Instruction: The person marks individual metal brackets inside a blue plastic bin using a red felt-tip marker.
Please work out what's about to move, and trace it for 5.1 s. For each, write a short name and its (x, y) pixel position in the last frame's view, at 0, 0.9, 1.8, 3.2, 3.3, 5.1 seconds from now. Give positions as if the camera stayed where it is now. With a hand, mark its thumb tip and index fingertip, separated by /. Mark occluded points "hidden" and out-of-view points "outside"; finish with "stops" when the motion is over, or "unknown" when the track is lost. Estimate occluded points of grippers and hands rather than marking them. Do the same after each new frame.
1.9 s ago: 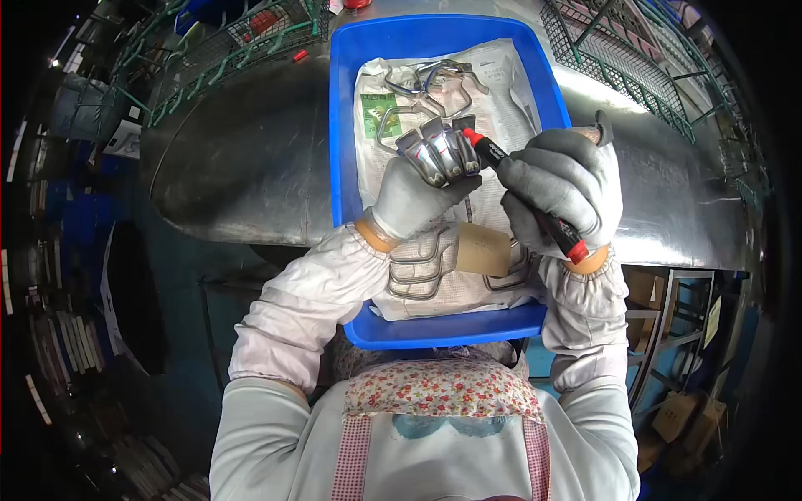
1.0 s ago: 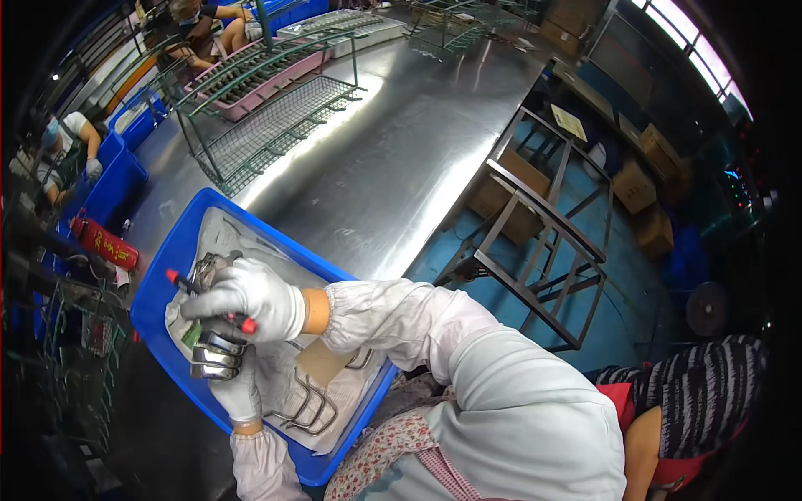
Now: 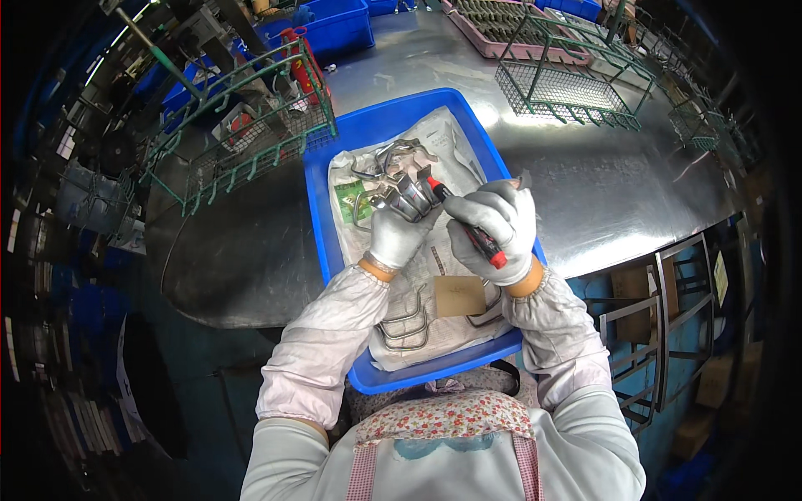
red felt-tip marker: (466, 222) (437, 203) (442, 218) (446, 213) (444, 215) (534, 163)
bunch of three metal brackets: (411, 195) (385, 192) (398, 195) (402, 194) (400, 196) (489, 181)
left hand: (436, 211)/(429, 203) (406, 210)/(402, 205) (420, 211)/(414, 207) (424, 211)/(418, 207) (423, 211)/(417, 207) (442, 184)/(454, 182)
right hand: (458, 217)/(454, 203) (428, 220)/(424, 193) (440, 229)/(428, 208) (437, 229)/(428, 208) (437, 229)/(427, 208) (519, 167)/(507, 163)

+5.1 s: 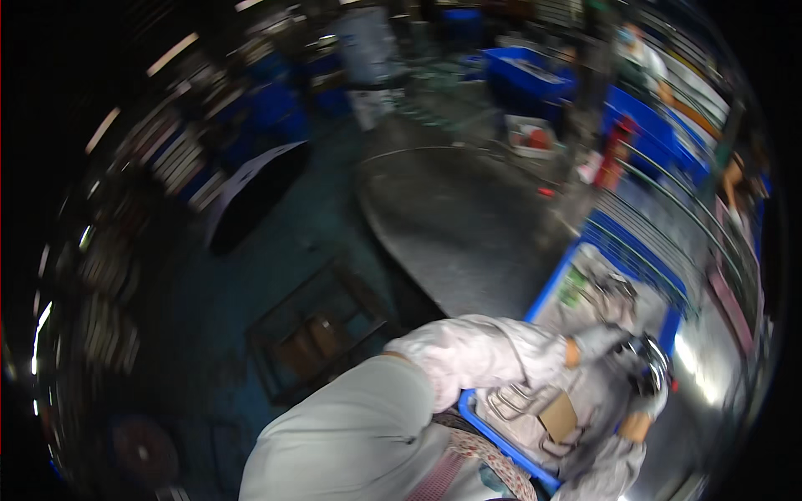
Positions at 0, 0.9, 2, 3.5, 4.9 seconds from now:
red felt-tip marker: (670, 380) (640, 348) (639, 354) (631, 387) (647, 386)
bunch of three metal brackets: (643, 363) (607, 346) (611, 349) (608, 345) (611, 334)
left hand: (626, 335)/(630, 341) (613, 294)/(629, 331) (597, 383)/(604, 372) (607, 377)/(611, 364) (612, 370)/(618, 357)
right hand: (662, 373)/(659, 363) (634, 340)/(638, 332) (607, 381)/(639, 332) (622, 386)/(637, 371) (643, 379)/(656, 369)

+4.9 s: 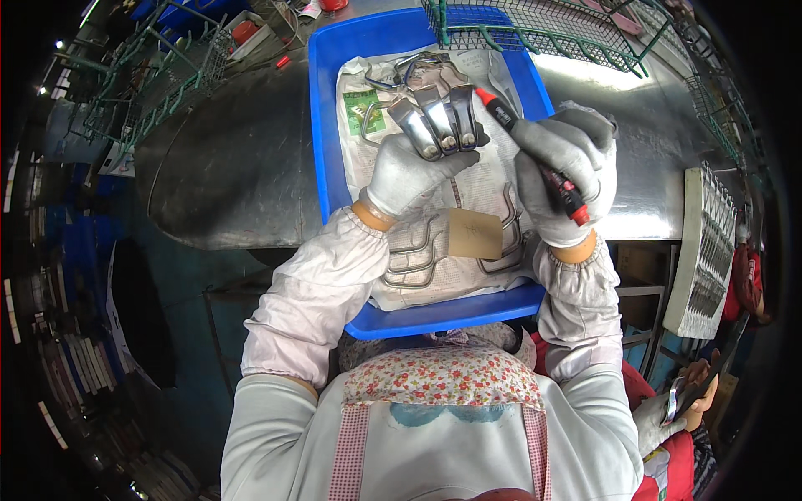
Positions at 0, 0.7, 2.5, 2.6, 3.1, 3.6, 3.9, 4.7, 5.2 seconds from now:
red felt-tip marker: (531, 155) (562, 130) (493, 191) (493, 187) (472, 182) (557, 98) (545, 94) (525, 108) (539, 118)
bunch of three metal brackets: (436, 123) (443, 131) (439, 124) (447, 128) (439, 127) (441, 129) (443, 128) (460, 138) (457, 134)
left hand: (475, 158)/(471, 138) (467, 166)/(464, 132) (443, 151)/(433, 147) (467, 154)/(471, 137) (452, 151)/(456, 144) (468, 160)/(458, 149) (469, 163)/(472, 141) (478, 181)/(483, 171) (478, 178)/(479, 167)
right hand: (519, 147)/(523, 127) (550, 129)/(566, 103) (476, 193)/(475, 160) (480, 189)/(483, 169) (465, 189)/(459, 167) (545, 95)/(546, 71) (540, 88)/(537, 66) (516, 102)/(513, 87) (524, 102)/(525, 94)

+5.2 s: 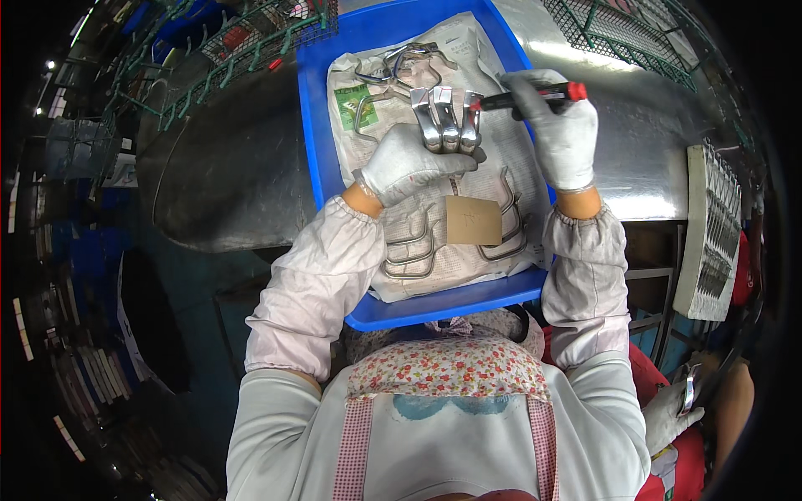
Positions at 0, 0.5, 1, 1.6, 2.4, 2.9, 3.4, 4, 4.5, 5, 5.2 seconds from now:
red felt-tip marker: (528, 98) (539, 68) (530, 69) (496, 88) (483, 89) (485, 88) (482, 117) (480, 112) (502, 84) (518, 100) (500, 108)
bunch of three metal brackets: (446, 120) (455, 127) (455, 129) (487, 147) (473, 142) (458, 144) (446, 138) (450, 138) (457, 138) (447, 122) (435, 117)
left hand: (470, 163)/(470, 153) (469, 168)/(469, 146) (468, 173)/(469, 149) (460, 175)/(493, 164) (469, 162)/(496, 172) (469, 169)/(498, 172) (460, 151)/(484, 157) (462, 157)/(488, 162) (469, 161)/(489, 167) (457, 140)/(473, 147) (441, 135)/(473, 143)
right hand: (510, 82)/(511, 75) (528, 67)/(524, 42) (519, 69)/(513, 47) (482, 103)/(474, 79) (469, 101)/(449, 90) (463, 79)/(442, 85) (474, 108)/(467, 107) (474, 106)/(464, 97) (500, 78)/(495, 68) (511, 91)/(503, 83) (494, 101)/(488, 91)

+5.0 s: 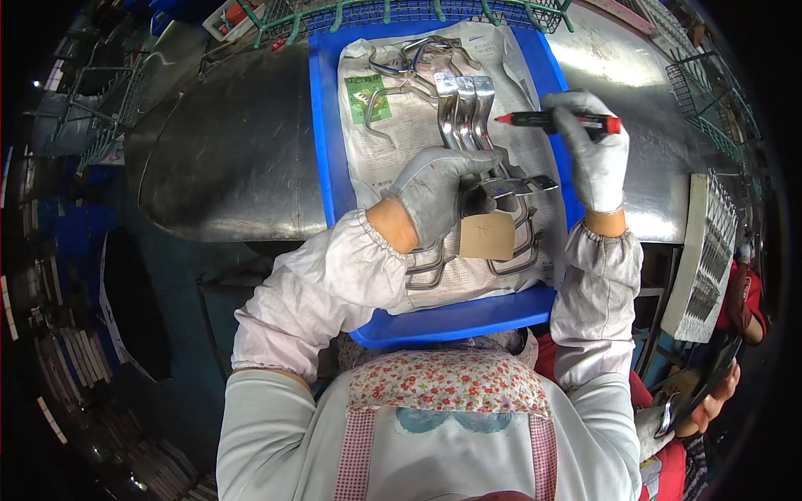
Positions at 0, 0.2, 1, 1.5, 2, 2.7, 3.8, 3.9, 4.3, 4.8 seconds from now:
red felt-tip marker: (558, 121) (539, 127) (575, 95) (570, 133) (559, 142) (536, 153) (564, 123) (560, 125) (544, 134) (531, 149)
bunch of three metal brackets: (476, 132) (467, 125) (480, 154) (484, 151) (482, 143) (464, 135) (457, 134) (458, 135) (461, 145) (475, 164)
left hand: (486, 153)/(499, 161) (471, 146)/(502, 158) (484, 136)/(492, 126) (475, 145)/(480, 106) (470, 140)/(466, 97) (463, 138)/(450, 90) (441, 98)/(460, 97) (443, 99)/(462, 99) (448, 106)/(467, 110) (469, 122)/(475, 115)
right hand: (552, 111)/(545, 101) (533, 119)/(528, 107) (586, 88)/(578, 71) (558, 121)/(549, 112) (535, 133)/(535, 122) (519, 145)/(517, 130) (575, 102)/(559, 94) (563, 104)/(551, 96) (531, 120)/(527, 113) (519, 132)/(517, 127)

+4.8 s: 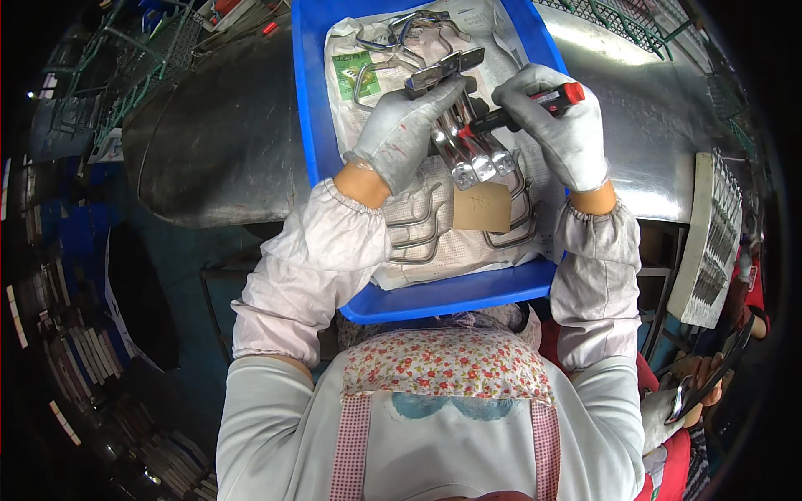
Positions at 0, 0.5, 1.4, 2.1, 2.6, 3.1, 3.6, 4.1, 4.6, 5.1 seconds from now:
red felt-tip marker: (521, 111) (565, 71) (461, 149) (465, 152) (491, 151) (476, 79) (480, 82) (477, 83) (487, 88) (501, 72)
bunch of three metal brackets: (460, 125) (450, 114) (414, 106) stops
bunch of curved metal brackets: (415, 228) (415, 228) (419, 233) (416, 248) (407, 218) (459, 185) (462, 179) (468, 153) (464, 162) (460, 152)
brown cardboard piece: (481, 207) (481, 207) (485, 210) (478, 142) (477, 122) hidden hidden hidden hidden hidden
left hand: (456, 87)/(463, 81) (449, 91)/(452, 91) (406, 209)/(406, 202) (429, 234)/(418, 223) (410, 108)/(458, 115) (428, 104)/(494, 133) (406, 80)/(478, 108) (503, 189)/(505, 166) (502, 188)/(502, 163) (499, 183)/(501, 152)
right hand: (508, 94)/(505, 89) (567, 51)/(561, 51) (471, 189)/(457, 148) (483, 179)/(468, 158) (491, 163)/(475, 133) (463, 91)/(457, 81) (460, 95)/(456, 93) (486, 101)/(463, 73) (475, 127)/(465, 87) (484, 108)/(479, 67)

